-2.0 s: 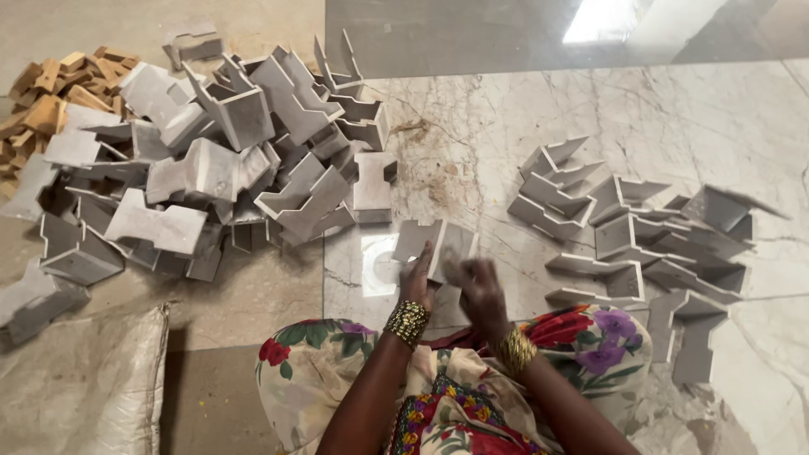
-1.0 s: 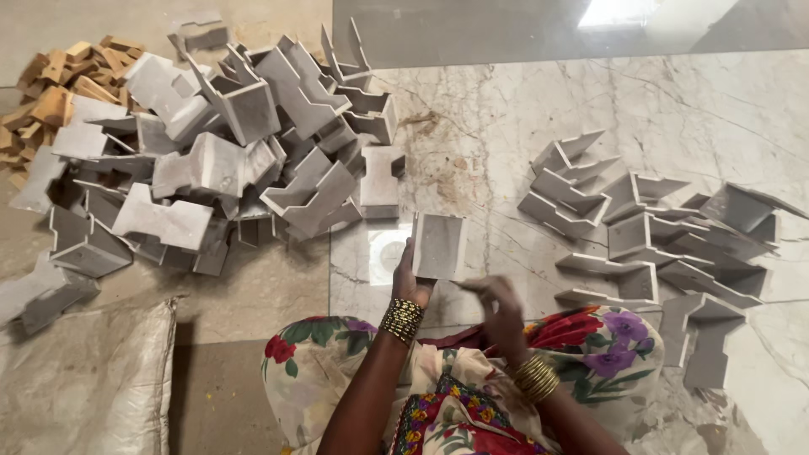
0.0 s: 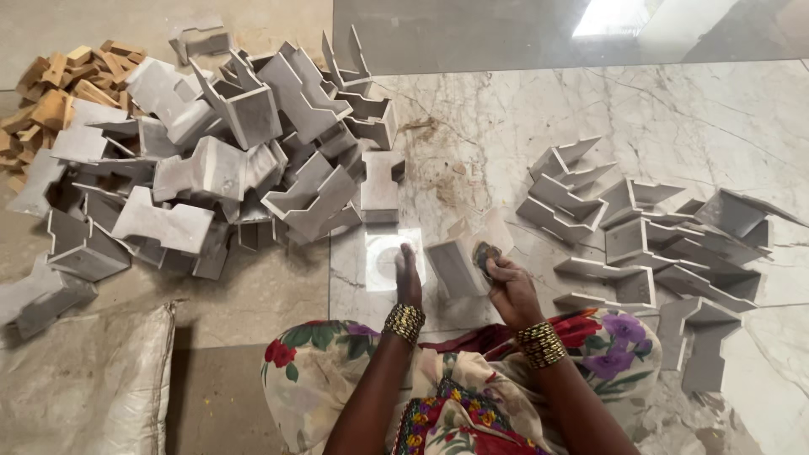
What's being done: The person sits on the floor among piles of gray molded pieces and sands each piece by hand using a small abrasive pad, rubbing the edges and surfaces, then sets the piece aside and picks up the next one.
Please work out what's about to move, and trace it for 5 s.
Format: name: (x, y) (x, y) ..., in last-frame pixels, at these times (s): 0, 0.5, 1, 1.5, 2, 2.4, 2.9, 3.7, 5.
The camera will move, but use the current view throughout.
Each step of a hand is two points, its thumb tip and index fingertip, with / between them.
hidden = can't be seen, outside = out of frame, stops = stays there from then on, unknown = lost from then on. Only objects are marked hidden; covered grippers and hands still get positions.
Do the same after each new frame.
gray U-shaped molded piece: (465, 259) (454, 258) (447, 263) (455, 256) (455, 255) (451, 262) (451, 263) (444, 259) (456, 255)
small abrasive pad: (487, 257) (488, 239) (442, 274) (445, 278) (437, 269) (463, 224) (461, 267) (439, 216) (442, 255)
left hand: (403, 238)/(401, 237) (464, 285)/(457, 277) (463, 309)/(446, 282) (446, 295)/(432, 261) (449, 297)/(436, 277) (450, 295)/(433, 264) (452, 302)/(433, 273) (450, 296)/(433, 274) (451, 299)/(444, 278)
right hand: (492, 259)/(481, 254) (496, 244)/(492, 240) (439, 281)/(436, 263) (452, 295)/(439, 274) (442, 279)/(430, 270) (462, 230)/(458, 219) (465, 275)/(463, 264) (440, 232)/(434, 219) (445, 272)/(438, 252)

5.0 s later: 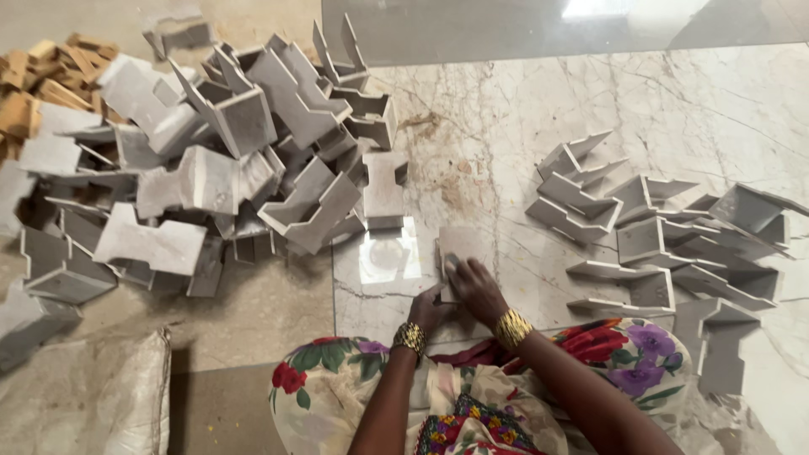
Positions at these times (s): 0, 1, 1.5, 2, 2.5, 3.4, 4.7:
gray U-shaped molded piece: (464, 259) (437, 264) (444, 276) (459, 272) (458, 274) (452, 280) (442, 274)
small abrasive pad: (451, 263) (496, 288) (480, 293) (490, 262) hidden hidden hidden
left hand: (460, 305)/(451, 283) (448, 290)/(447, 282) (446, 277)/(404, 278) (458, 285)/(429, 256) (457, 289)/(436, 258) (447, 294)/(433, 265) (408, 255)/(416, 255)
right hand: (455, 281)/(447, 260) (505, 297)/(503, 286) (487, 298)/(481, 287) (500, 267)/(490, 258) (456, 293)/(454, 287) (437, 309)/(436, 308) (441, 295)/(435, 288)

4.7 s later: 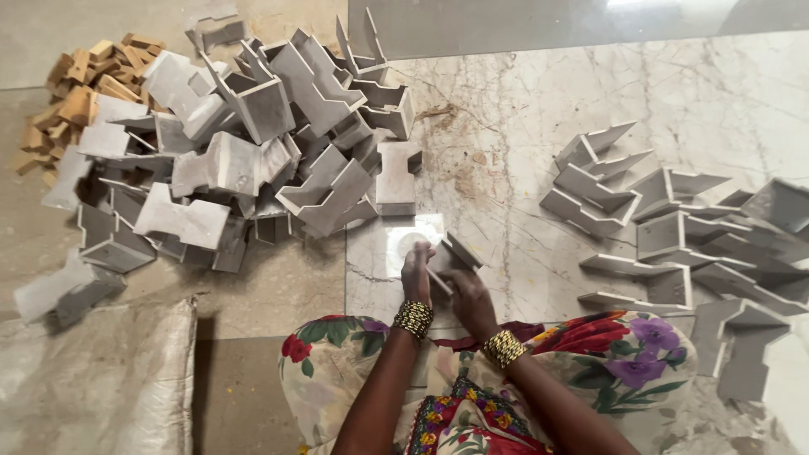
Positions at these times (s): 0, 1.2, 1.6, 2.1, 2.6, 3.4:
gray U-shaped molded piece: (451, 262) (449, 272) (441, 255) (459, 260) (459, 272) (473, 240)
small abrasive pad: hidden hidden (487, 295) (502, 266) (491, 266) (519, 225)
left hand: (417, 242)/(427, 242) (419, 268)/(411, 251) (414, 260)/(410, 238) (464, 280)/(458, 266) (403, 237)/(440, 246) (442, 236)/(462, 233)
right hand: (447, 281)/(442, 274) (449, 282)/(443, 266) (493, 298)/(478, 291) (509, 268)/(506, 262) (492, 267)/(493, 262) (524, 240)/(529, 231)

